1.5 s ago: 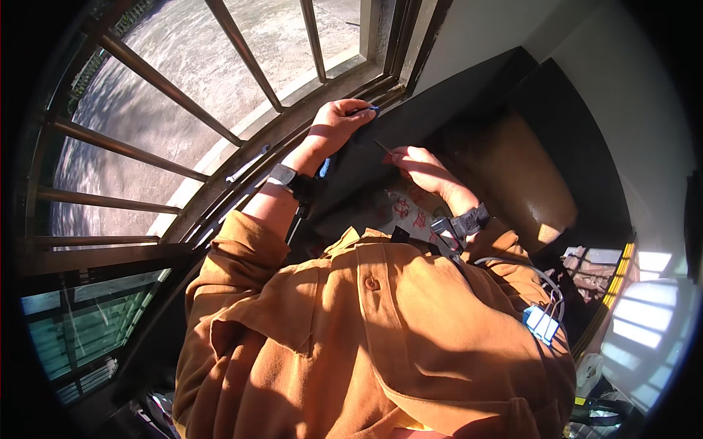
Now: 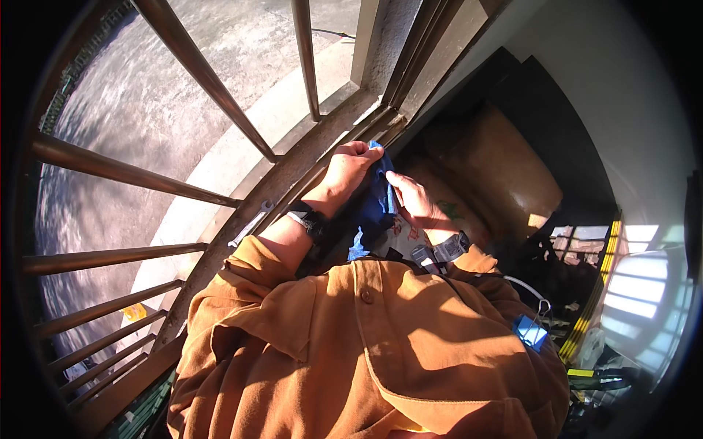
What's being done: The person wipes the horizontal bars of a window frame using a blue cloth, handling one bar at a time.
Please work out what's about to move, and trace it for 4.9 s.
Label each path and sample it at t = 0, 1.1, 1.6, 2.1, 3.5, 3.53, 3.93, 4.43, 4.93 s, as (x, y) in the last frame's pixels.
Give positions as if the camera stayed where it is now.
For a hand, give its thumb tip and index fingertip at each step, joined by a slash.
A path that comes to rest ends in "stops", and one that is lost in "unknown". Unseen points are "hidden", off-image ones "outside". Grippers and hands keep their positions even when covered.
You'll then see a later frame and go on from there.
blue cloth: (376, 198) (367, 182) (388, 137) (399, 129) (377, 139) (378, 137) (390, 125) (394, 119) (406, 189)
left hand: (383, 151)/(378, 160) (380, 142)/(378, 141) (387, 147)/(380, 132) (394, 145)/(390, 135) (369, 146)/(357, 135) (365, 140)/(354, 134) (371, 112)/(361, 117) (373, 132)/(360, 128) (392, 221)/(390, 204)
right hand: (391, 170)/(374, 175) (379, 160)/(366, 161) (394, 144)/(382, 147) (392, 140)/(387, 139) (373, 145)/(363, 142) (370, 142)/(361, 139) (377, 128)/(369, 125) (384, 133)/(379, 130) (420, 179)/(410, 178)

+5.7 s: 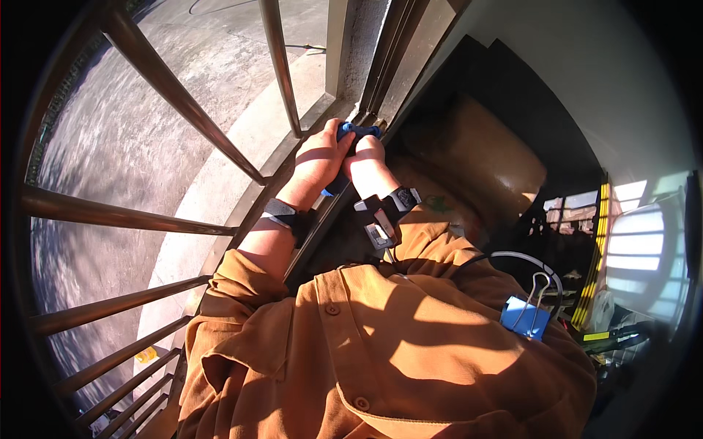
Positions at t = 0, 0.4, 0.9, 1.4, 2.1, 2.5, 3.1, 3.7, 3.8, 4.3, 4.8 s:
blue cloth: (356, 131) (361, 129) (370, 129) (406, 191) (360, 158) (376, 164) (430, 190) (345, 164) (345, 161) (386, 146) (382, 193)
left hand: (353, 137)/(342, 124) (356, 131)/(342, 124) (374, 161)/(355, 135) (339, 222)/(335, 207) (308, 230)/(303, 223) (303, 231)/(302, 220) (304, 229)/(304, 217) (300, 234)/(300, 224) (311, 221)/(311, 211) (303, 231)/(302, 221) (303, 231)/(303, 220)
right hand: (358, 133)/(350, 130) (360, 130)/(354, 128) (380, 134)/(367, 133) (410, 170)/(401, 180) (372, 125)/(369, 130) (385, 127)/(383, 136) (445, 156)/(437, 162) (356, 130)/(355, 137) (377, 115)/(378, 122) (395, 122)/(382, 121) (388, 152)/(378, 168)

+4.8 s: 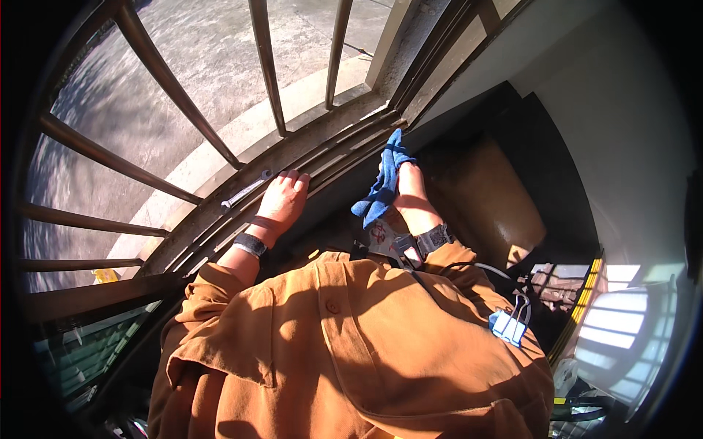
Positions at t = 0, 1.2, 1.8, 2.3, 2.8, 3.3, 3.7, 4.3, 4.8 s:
blue cloth: (384, 180) (380, 171) (377, 142) (368, 153) (345, 125) (356, 124) (407, 181) (340, 126) (361, 122)
right hand: (400, 145)/(387, 156) (403, 136)/(389, 143) (407, 123)/(397, 117) (386, 121)/(374, 134) (367, 120)/(368, 121) (387, 105)/(382, 102) (420, 159)/(411, 162) (357, 131)/(361, 126) (388, 114)/(380, 114)

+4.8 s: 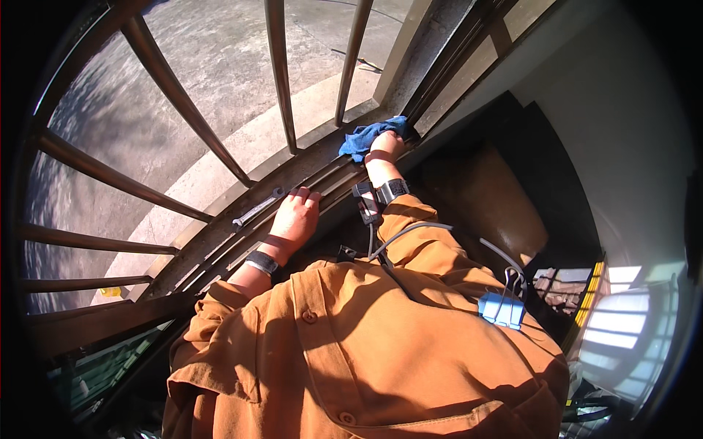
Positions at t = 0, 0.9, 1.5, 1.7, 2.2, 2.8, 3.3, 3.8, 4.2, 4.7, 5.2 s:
blue cloth: (368, 137) (377, 154) (380, 146) (418, 146) (391, 173) (385, 143) (376, 145) (361, 197) (384, 129) (416, 218) (382, 167)
right hand: (395, 129)/(386, 129) (388, 129)/(383, 129) (403, 125)/(396, 130) (443, 150)/(433, 152) (406, 157)/(395, 157) (402, 120)/(394, 122) (401, 112)/(395, 117) (371, 164)/(361, 165) (416, 98)/(402, 104) (429, 200)/(425, 196) (396, 138)/(389, 140)

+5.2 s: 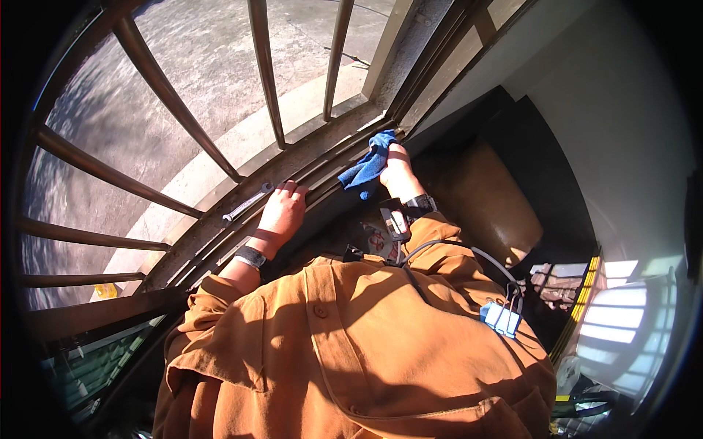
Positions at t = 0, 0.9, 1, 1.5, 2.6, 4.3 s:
blue cloth: (370, 161) (405, 190) (370, 180) (373, 143) (367, 141) (360, 144)
right hand: (384, 133)/(378, 135) (413, 172)/(405, 175) (385, 153)/(378, 157) (388, 127)/(385, 124) (386, 124)/(382, 116) (379, 116)/(375, 118)

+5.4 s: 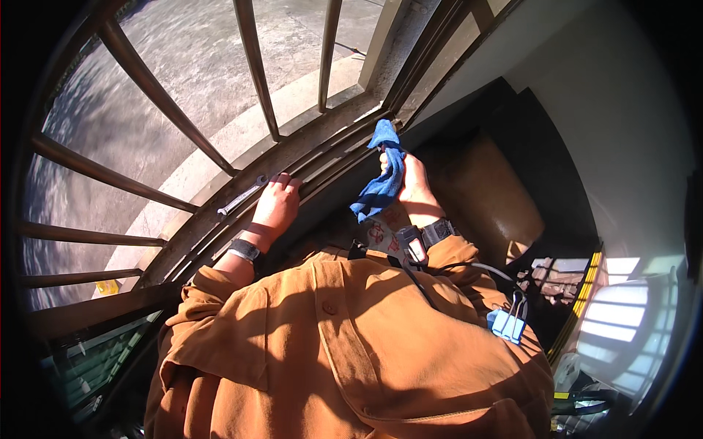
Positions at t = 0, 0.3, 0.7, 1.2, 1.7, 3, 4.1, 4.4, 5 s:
blue cloth: (384, 173) (360, 132) (380, 147) (403, 203) (336, 170) (395, 224) (368, 210) (371, 210) (365, 201)
flathead screwdriver: hidden hidden hidden hidden hidden hidden hidden (362, 191) (385, 171)
left hand: (293, 196)/(296, 188) (293, 196)/(296, 188) (293, 196)/(296, 187) (293, 193)/(296, 185) (294, 196)/(296, 186) (295, 195)/(298, 188) (360, 223)/(364, 210) (362, 210)/(359, 200) (341, 197)/(339, 188)
right hand: (394, 146)/(383, 151) (363, 134)/(367, 129) (412, 139)/(399, 134) (416, 190)/(407, 195) (356, 161)/(353, 156) (406, 206)/(397, 209) (367, 211)/(365, 214) (371, 200)/(369, 206) (384, 179)/(372, 186)

